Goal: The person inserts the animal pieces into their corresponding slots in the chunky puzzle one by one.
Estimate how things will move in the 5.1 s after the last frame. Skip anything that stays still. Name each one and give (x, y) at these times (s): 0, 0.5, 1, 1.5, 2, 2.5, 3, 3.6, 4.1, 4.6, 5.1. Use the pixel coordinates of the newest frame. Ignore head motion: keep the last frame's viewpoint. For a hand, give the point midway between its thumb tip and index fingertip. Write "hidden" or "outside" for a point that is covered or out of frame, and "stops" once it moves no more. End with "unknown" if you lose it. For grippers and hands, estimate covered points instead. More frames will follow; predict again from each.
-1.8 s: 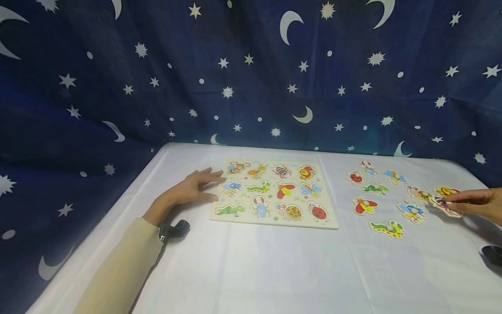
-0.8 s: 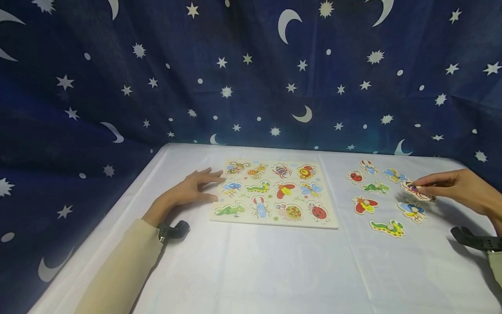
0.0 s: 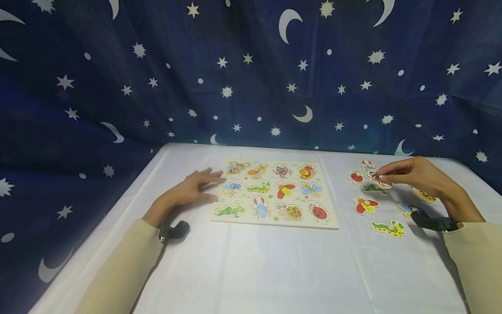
striped spider puzzle piece: (378, 179) (358, 174) (341, 171) (319, 170) (305, 167) (293, 166) (284, 166) (281, 171) stops
right hand: (385, 178) (365, 172) (344, 170) (324, 169) (308, 165) (296, 164) (288, 165) (284, 168) stops

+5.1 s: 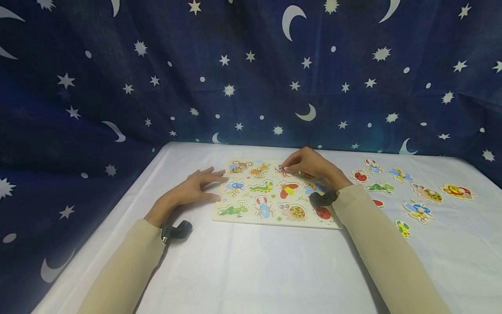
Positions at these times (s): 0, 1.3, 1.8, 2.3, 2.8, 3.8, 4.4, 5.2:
right hand: (286, 169) (301, 165) (326, 160) (354, 159) (383, 163) (430, 171) (450, 182) (470, 190)

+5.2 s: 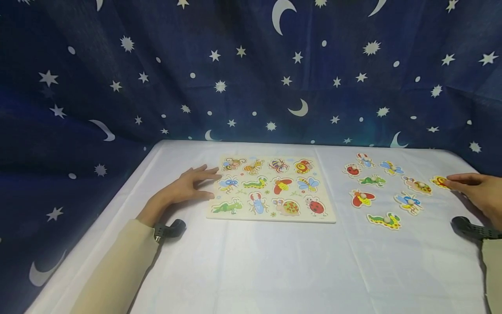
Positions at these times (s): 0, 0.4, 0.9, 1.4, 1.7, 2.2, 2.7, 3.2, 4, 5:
yellow and red bee puzzle piece: (442, 182) (441, 180) (429, 174) (416, 168) (410, 166) (399, 159) (381, 153) (359, 150) (340, 149) (313, 154)
right hand: (458, 182) (455, 179) (440, 174) (425, 168) (418, 165) (408, 158) (387, 151) (366, 149) (345, 149) (318, 152)

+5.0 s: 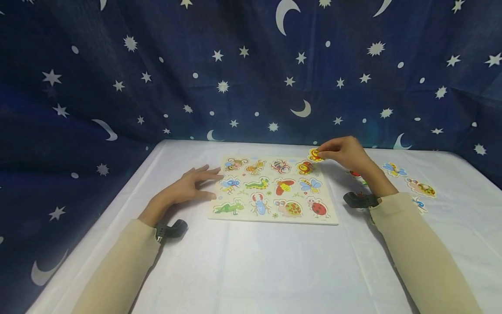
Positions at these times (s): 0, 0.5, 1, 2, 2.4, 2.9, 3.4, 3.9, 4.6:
yellow and red bee puzzle piece: (317, 155) (310, 161) (306, 166) stops
right hand: (321, 153) (313, 159) (310, 164) (307, 167) (307, 165) (308, 167) (309, 168) (308, 168) (314, 164)

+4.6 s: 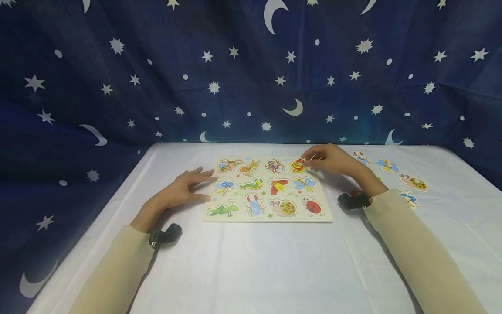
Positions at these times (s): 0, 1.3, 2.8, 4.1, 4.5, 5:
blue fly puzzle piece with yellow wings: (409, 200) (409, 200) (404, 201) (397, 198) (391, 191) (372, 183)
right hand: (308, 162) (392, 183) (408, 202) (404, 199) (397, 191) (378, 184)

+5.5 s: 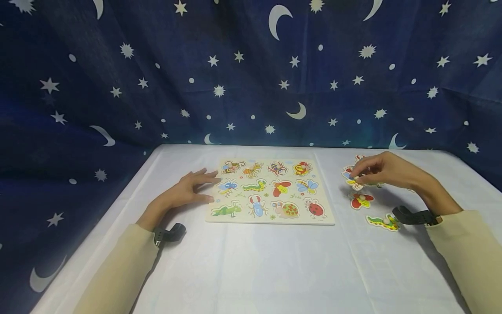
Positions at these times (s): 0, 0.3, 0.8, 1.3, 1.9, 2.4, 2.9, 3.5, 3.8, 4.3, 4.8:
blue fly puzzle piece with yellow wings: (352, 181) (338, 180) (315, 179) (296, 178) (278, 178) (265, 178) (254, 178) (240, 179) (233, 182) (225, 187) (223, 188)
right hand: (357, 181) (342, 181) (319, 178) (299, 176) (281, 176) (267, 177) (256, 177) (243, 178) (235, 180) (228, 184) (225, 186)

